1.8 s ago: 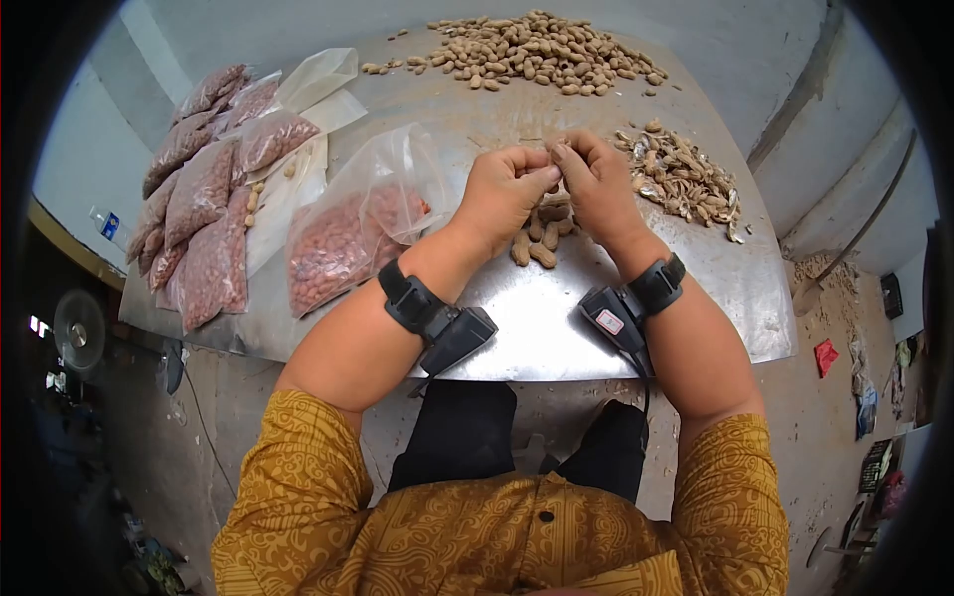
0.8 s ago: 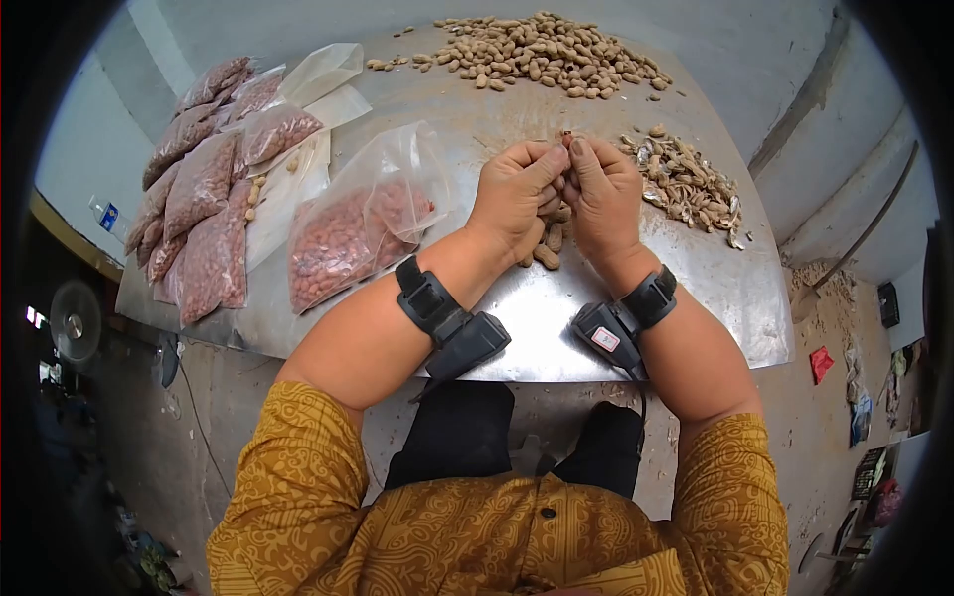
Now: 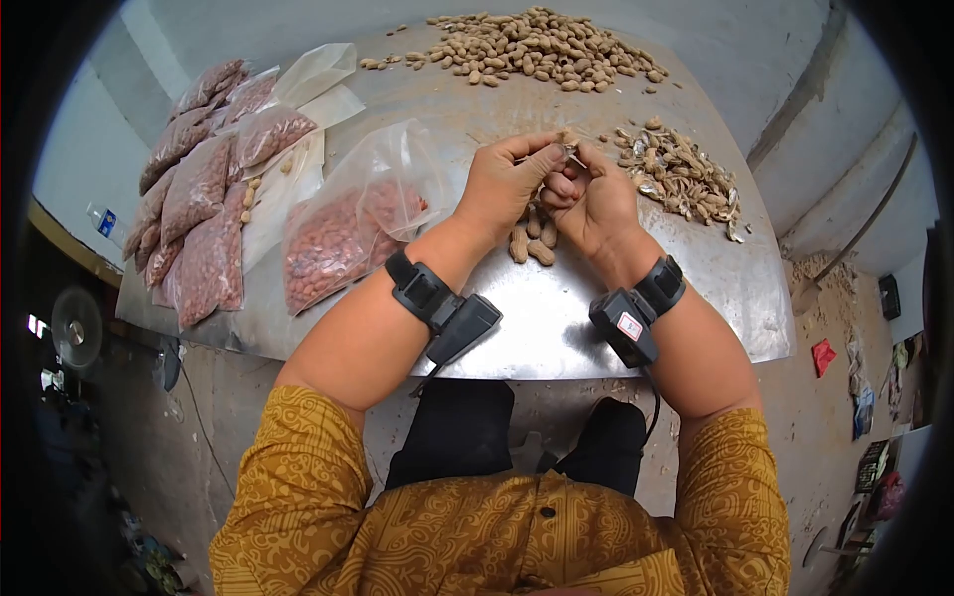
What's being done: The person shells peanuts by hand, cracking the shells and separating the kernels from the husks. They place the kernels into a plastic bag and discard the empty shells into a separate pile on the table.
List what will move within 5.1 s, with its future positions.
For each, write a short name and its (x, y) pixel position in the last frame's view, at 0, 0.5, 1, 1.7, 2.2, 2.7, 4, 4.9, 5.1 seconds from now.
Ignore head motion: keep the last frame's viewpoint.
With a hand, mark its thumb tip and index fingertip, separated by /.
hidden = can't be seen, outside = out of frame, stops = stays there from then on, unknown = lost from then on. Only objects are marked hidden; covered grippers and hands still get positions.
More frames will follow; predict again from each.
peanut in shell: (568, 145) (544, 158) (566, 142) (564, 135) hidden hidden hidden hidden hidden
peanut in shell: hidden hidden hidden hidden hidden (539, 147) (550, 150) (564, 146) (563, 148)
left hand: (557, 150)/(565, 143) (536, 140)/(541, 162) (544, 144)/(553, 138) (544, 142)/(548, 131) (528, 168)/(535, 136) (544, 157)/(548, 133) (550, 158)/(547, 154) (552, 151)/(562, 143) (555, 155)/(564, 142)
right hand: (578, 143)/(561, 138) (566, 141)/(548, 133) (568, 142)/(559, 140) (560, 141)/(552, 134) (622, 116)/(615, 125) (552, 155)/(551, 141) (557, 151)/(552, 154) (576, 144)/(561, 143) (577, 144)/(567, 149)

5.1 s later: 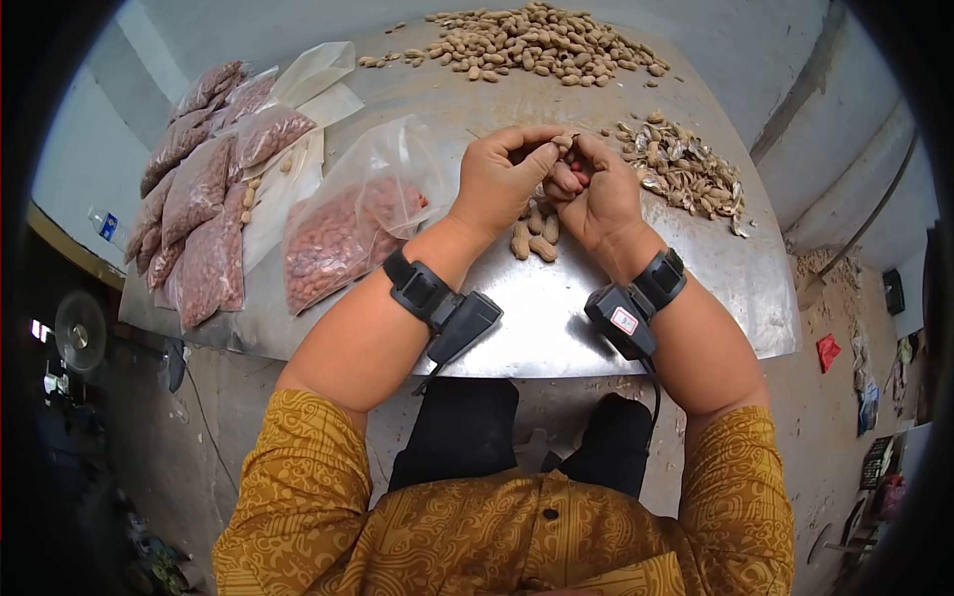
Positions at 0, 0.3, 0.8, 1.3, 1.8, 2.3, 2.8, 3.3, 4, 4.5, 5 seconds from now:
handful of red peanut kernels: (580, 176) (580, 177) (641, 155) (686, 142) hidden hidden hidden hidden hidden hidden hidden
left hand: (556, 149)/(564, 136) (546, 142)/(552, 131) (545, 148)/(547, 133) (583, 201)/(584, 163) (572, 196)/(571, 177) (528, 134)/(540, 138) (532, 134)/(548, 141) (559, 159)/(564, 147) (559, 161)/(556, 156) (551, 145)/(551, 146) (560, 155)/(570, 139)
right hand: (577, 138)/(567, 143) (572, 141)/(563, 138) (577, 125)/(570, 126) (694, 114)/(694, 122) (488, 74)/(471, 77) (580, 198)/(573, 189) (550, 205)/(544, 197) (574, 163)/(568, 151) (567, 168)/(565, 168) (577, 144)/(565, 148) (594, 142)/(577, 139)

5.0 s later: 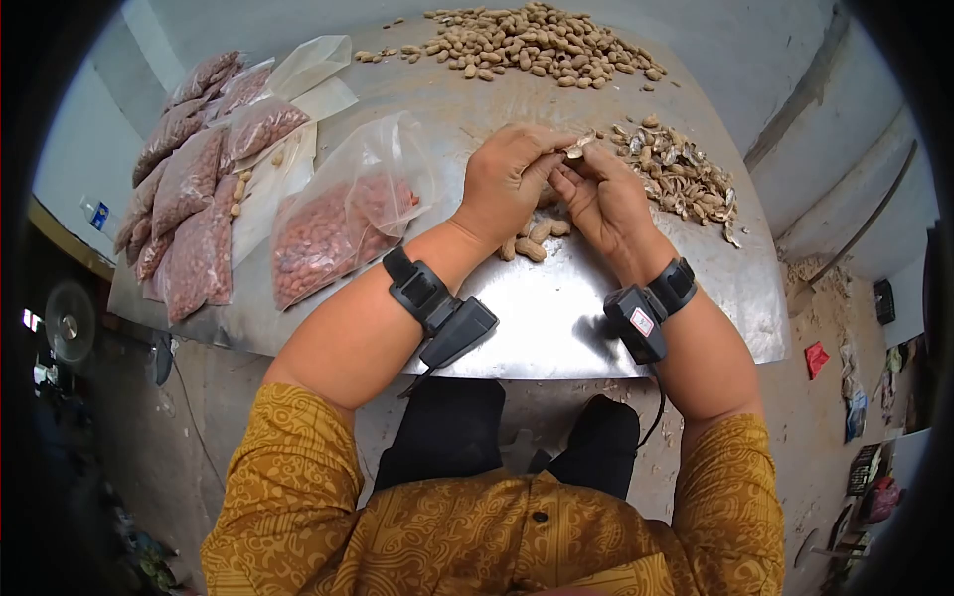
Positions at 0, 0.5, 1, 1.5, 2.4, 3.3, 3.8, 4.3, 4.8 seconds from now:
left hand: (554, 156)/(565, 140) (551, 151)/(551, 135) (556, 217)/(560, 198) (538, 196)/(540, 175) (548, 188)/(546, 179) (557, 152)/(567, 153) (557, 159)/(565, 167) (566, 158)/(570, 158) (560, 163)/(562, 169)
right hand: (588, 145)/(572, 141) (571, 146)/(565, 154) (614, 143)/(607, 143) (568, 220)/(557, 211) (578, 214)/(582, 208) (561, 163)/(556, 138) (555, 169)/(549, 148) (569, 159)/(550, 141) (553, 171)/(542, 149)

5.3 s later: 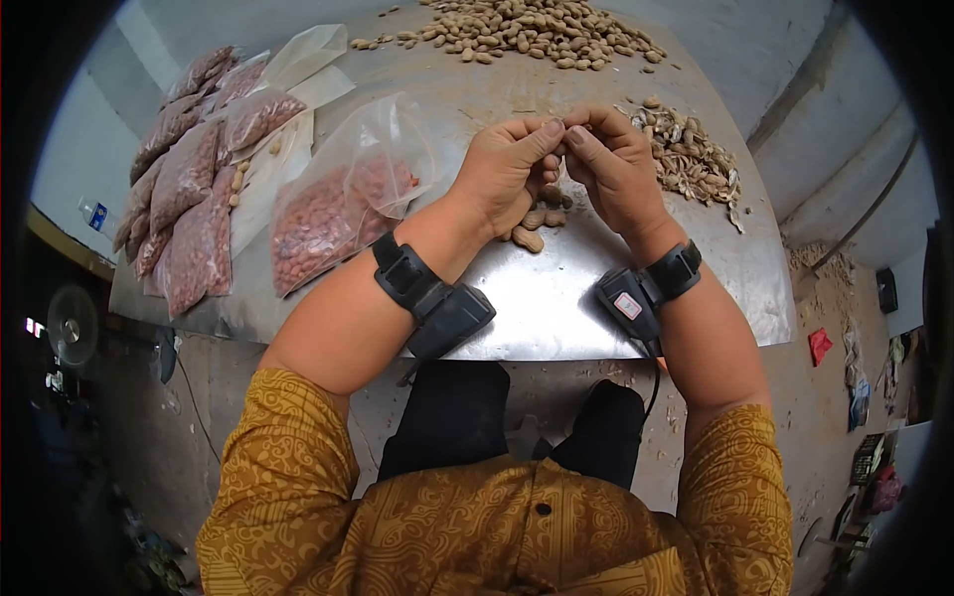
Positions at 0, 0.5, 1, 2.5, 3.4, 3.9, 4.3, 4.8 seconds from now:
peanut in shell: hidden hidden hidden hidden hidden hidden (555, 163) (558, 129)
left hand: (553, 122)/(565, 131) (540, 122)/(551, 110) (548, 130)/(555, 116) (552, 137)/(560, 119) (572, 148)/(580, 121) (541, 184)/(544, 164) (552, 172)/(547, 160) (556, 138)/(553, 132)
right hand: (577, 132)/(563, 121) (596, 118)/(600, 101) (573, 140)/(570, 121) (573, 124)/(562, 133) (595, 118)/(590, 133) (633, 108)/(632, 103) (596, 121)/(587, 128) (569, 134)/(562, 144)

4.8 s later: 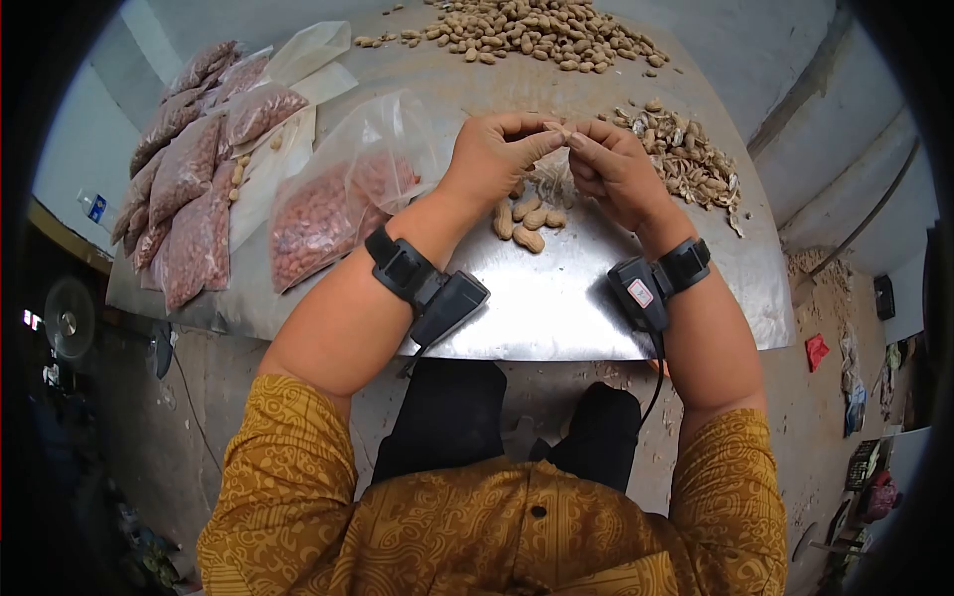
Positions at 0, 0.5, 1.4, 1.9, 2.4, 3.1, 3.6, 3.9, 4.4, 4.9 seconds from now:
peanut in shell: (560, 130) (563, 135) (572, 135) (557, 127) (580, 139) hidden hidden hidden hidden hidden
peanut in shell: hidden hidden hidden (555, 219) (555, 219) (555, 219) (555, 221) (568, 127) (555, 124) (558, 126)
left hand: (559, 138)/(556, 132) (564, 132)/(568, 140) (560, 128)/(564, 139) (542, 121)/(561, 124) (577, 150)/(578, 130) (567, 178)/(561, 156) (554, 226)/(550, 210) (564, 137)/(560, 130) (558, 132)/(552, 118) (559, 128)/(555, 124)
right hand: (572, 134)/(565, 145) (553, 145)/(544, 131) (554, 156)/(554, 122) (594, 122)/(590, 100) (593, 113)/(562, 140) (666, 102)/(654, 100) (649, 101)/(633, 99) (585, 124)/(566, 131) (563, 136)/(550, 139) (566, 138)/(560, 149)

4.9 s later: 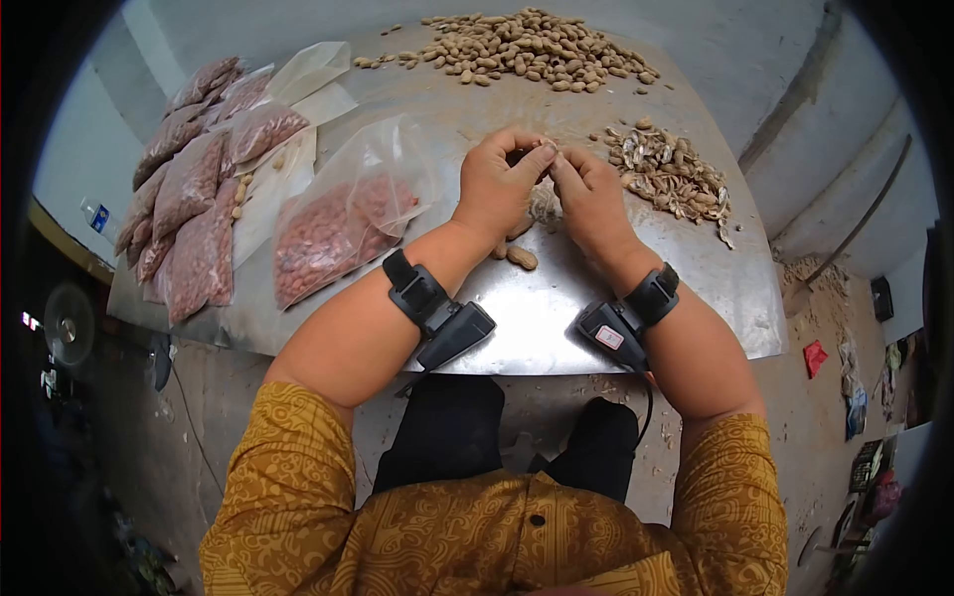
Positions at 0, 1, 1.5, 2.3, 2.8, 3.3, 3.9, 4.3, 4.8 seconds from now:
peanut in shell: (549, 149) (551, 144) (559, 165) (560, 167) (555, 158) (535, 151) (544, 144) (593, 150) (619, 115)
handful of red peanut kernels: hidden hidden hidden hidden hidden hidden hidden (587, 182) (621, 175)
left hand: (549, 151)/(546, 148) (536, 139)/(543, 136) (547, 156)/(563, 158) (542, 146)/(559, 157) (539, 141)/(557, 146) (523, 135)/(539, 132) (525, 132)/(539, 123) (573, 152)/(585, 130) (618, 100)/(620, 92)
right hand: (557, 160)/(551, 171) (574, 144)/(563, 147) (562, 165)/(547, 135) (574, 147)/(559, 138) (572, 147)/(569, 134) (633, 124)/(636, 105) (594, 140)/(578, 143) (608, 137)/(577, 141) (622, 130)/(612, 126)

